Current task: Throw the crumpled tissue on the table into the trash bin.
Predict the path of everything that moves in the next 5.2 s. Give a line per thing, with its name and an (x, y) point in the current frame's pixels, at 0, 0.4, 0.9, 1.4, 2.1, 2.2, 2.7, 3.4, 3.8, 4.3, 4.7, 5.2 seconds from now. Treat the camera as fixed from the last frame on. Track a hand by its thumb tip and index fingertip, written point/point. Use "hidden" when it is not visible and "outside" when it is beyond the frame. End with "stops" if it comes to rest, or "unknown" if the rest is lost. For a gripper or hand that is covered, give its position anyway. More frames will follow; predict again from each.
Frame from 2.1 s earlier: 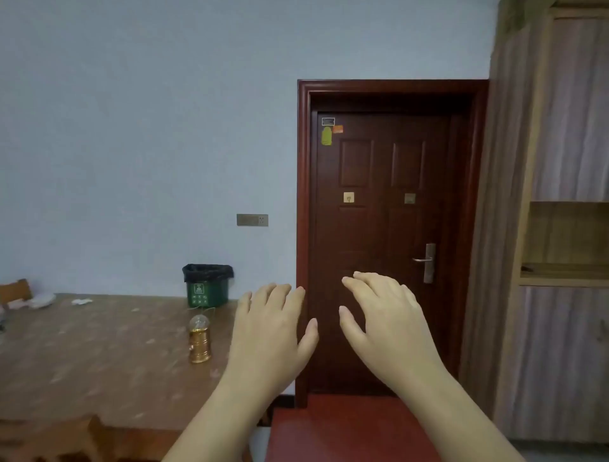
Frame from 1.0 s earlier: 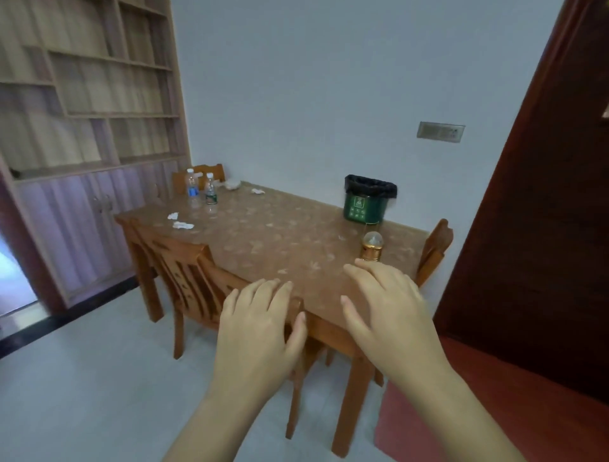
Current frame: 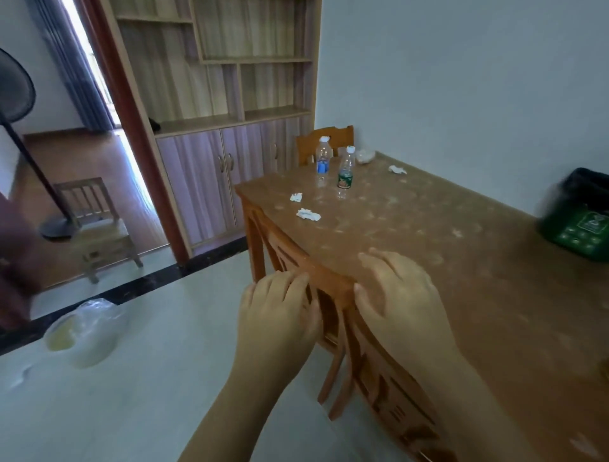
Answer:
small crumpled white tissue: (296, 197) (296, 197) (296, 197) (296, 197) (296, 197) (296, 197) (300, 203) (293, 195) (290, 166) (269, 153) (265, 172) (244, 306)
crumpled white tissue: (308, 215) (308, 215) (308, 215) (308, 215) (308, 215) (308, 215) (305, 216) (304, 208) (302, 171) (279, 160) (271, 188) (220, 363)
left hand: (315, 305)/(306, 283) (233, 220)/(235, 220) (235, 169)/(238, 168) (259, 165)/(265, 164) (293, 194)/(300, 190) (294, 196)/(302, 192) (296, 203)/(301, 201) (293, 194)/(297, 192) (290, 165)/(294, 160) (270, 154)/(273, 148) (265, 175)/(266, 167) (236, 316)/(239, 315)
right hand: (358, 284)/(361, 256) (259, 214)/(264, 197) (252, 172)/(255, 162) (274, 169)/(278, 164) (302, 205)/(312, 202) (301, 208)/(313, 205) (298, 214)/(305, 211) (301, 205)/(301, 203) (299, 168)/(296, 166) (275, 153)/(276, 151) (267, 178)/(269, 177) (220, 337)/(221, 339)

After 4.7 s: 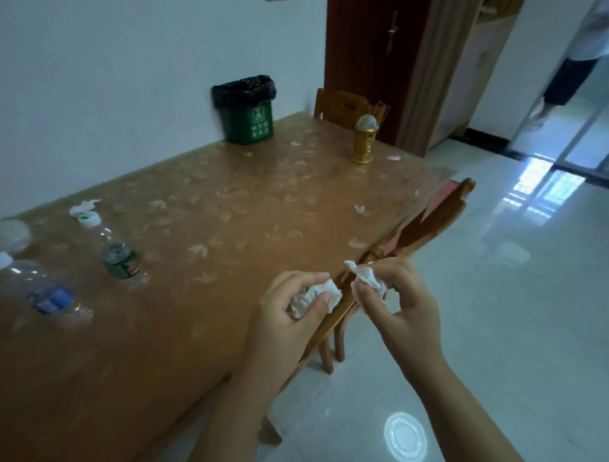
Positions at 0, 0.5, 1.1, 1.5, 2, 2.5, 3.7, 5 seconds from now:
small crumpled white tissue: (315, 298) (599, 257) outside (597, 122) (573, 80) (499, 51) (386, 53) (270, 73)
crumpled white tissue: (367, 279) outside outside outside (597, 75) (508, 51) (392, 44) (274, 59)
left hand: (331, 293)/(336, 279) outside outside (605, 124)/outside (577, 81)/(583, 72) (504, 47)/(501, 46) (387, 50)/(387, 45) (272, 66)/(267, 66)
right hand: (356, 282)/(357, 276) outside outside outside (595, 73)/(593, 73) (506, 50)/(505, 48) (391, 45)/(391, 42) (274, 61)/(271, 60)

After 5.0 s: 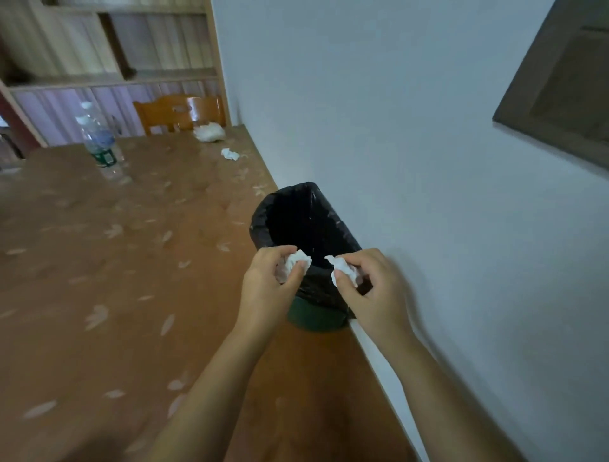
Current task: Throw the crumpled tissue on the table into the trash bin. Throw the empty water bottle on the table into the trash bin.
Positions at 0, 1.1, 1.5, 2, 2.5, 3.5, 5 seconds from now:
left hand: (304, 259)/(298, 245) (297, 278)/(285, 255) (262, 345)/(250, 323) outside unknown
right hand: (337, 270)/(335, 260) (323, 274)/(328, 256) (294, 336)/(297, 310) outside unknown

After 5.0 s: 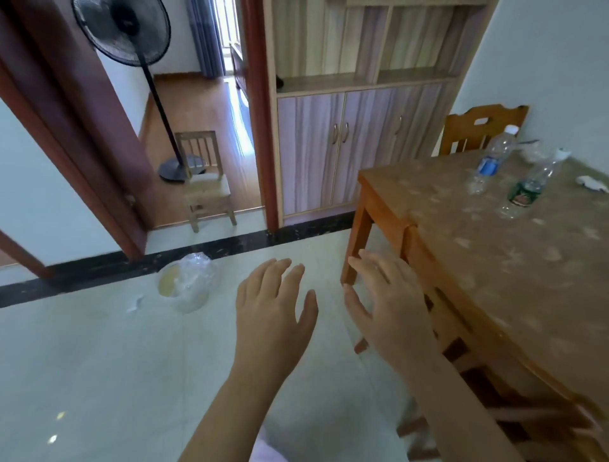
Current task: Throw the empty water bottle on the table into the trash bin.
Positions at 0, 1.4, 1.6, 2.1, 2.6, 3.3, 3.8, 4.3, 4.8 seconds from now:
clear water bottle with blue label: (492, 162) (492, 162) (492, 162) (492, 162) (492, 163) (482, 163) (451, 151) (410, 156) (355, 187)
clear water bottle with green label: (529, 188) (529, 188) (529, 188) (529, 188) (529, 187) (506, 182) (466, 174) (422, 183) (363, 212)
left hand: (309, 294)/(298, 274) (444, 115)/(448, 114) (458, 110)/(465, 109) (504, 121)/(517, 112) (512, 138)/(525, 131) (504, 134)/(513, 128) (472, 124)/(481, 113) (431, 119)/(442, 123) (374, 146)/(390, 155)
right hand: (344, 288)/(355, 263) (457, 134)/(471, 122) (474, 125)/(489, 115) (538, 137)/(559, 129) (549, 154)/(568, 150) (526, 150)/(544, 144) (479, 141)/(497, 132) (435, 144)/(454, 136) (375, 165)/(387, 154)

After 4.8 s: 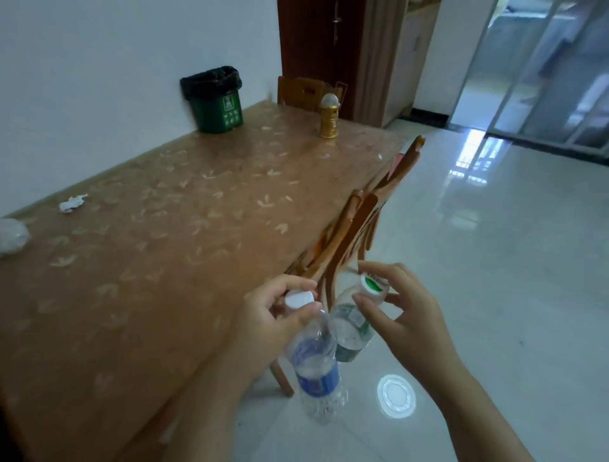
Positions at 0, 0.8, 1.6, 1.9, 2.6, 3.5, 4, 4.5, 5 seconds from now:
clear water bottle with blue label: (315, 360) (509, 227) (544, 122) (530, 103) (463, 66) (387, 50) (345, 41) (321, 30) (299, 29)
clear water bottle with green label: (354, 324) (559, 222) (573, 118) (554, 96) (472, 63) (387, 44) (344, 35) (316, 27) (290, 29)
left hand: (324, 304)/(317, 284) (525, 188)/(525, 180) (554, 100)/(558, 92) (532, 85)/(535, 77) (462, 53)/(461, 48) (379, 40)/(377, 37) (337, 32)/(336, 27) (314, 20)/(313, 16) (293, 19)/(294, 13)
right hand: (351, 294)/(353, 269) (574, 199)/(589, 178) (583, 102)/(592, 88) (560, 84)/(566, 71) (472, 55)/(474, 46) (384, 39)/(382, 30) (341, 28)/(337, 21) (313, 19)/(309, 12) (288, 19)/(284, 11)

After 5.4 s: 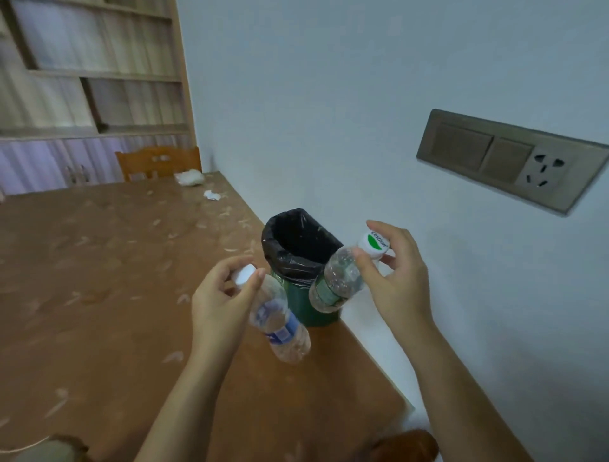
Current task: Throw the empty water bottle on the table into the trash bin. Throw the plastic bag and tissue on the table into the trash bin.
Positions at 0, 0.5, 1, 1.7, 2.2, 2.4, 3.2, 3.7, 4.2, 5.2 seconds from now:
clear water bottle with blue label: (274, 318) (277, 274) (280, 282) (282, 212) (308, 234) (313, 244) (313, 260) hidden hidden hidden
clear water bottle with green label: (343, 275) (319, 231) (332, 260) (336, 258) (336, 258) (336, 258) (336, 258) (336, 258) hidden hidden
left hand: (261, 268)/(257, 260) (261, 241)/(259, 232) (257, 256)/(255, 249) (250, 200)/(244, 192) (314, 238)/(307, 228) (317, 249)/(310, 239) (313, 285)/(308, 275) (258, 388)/(248, 372) unknown
right hand: (356, 250)/(365, 224) (328, 213)/(334, 198) (324, 258)/(326, 249) (340, 274)/(340, 263) (340, 273)/(340, 263) (340, 274)/(340, 261) (340, 287)/(340, 271) (289, 365)/(282, 340) outside unknown

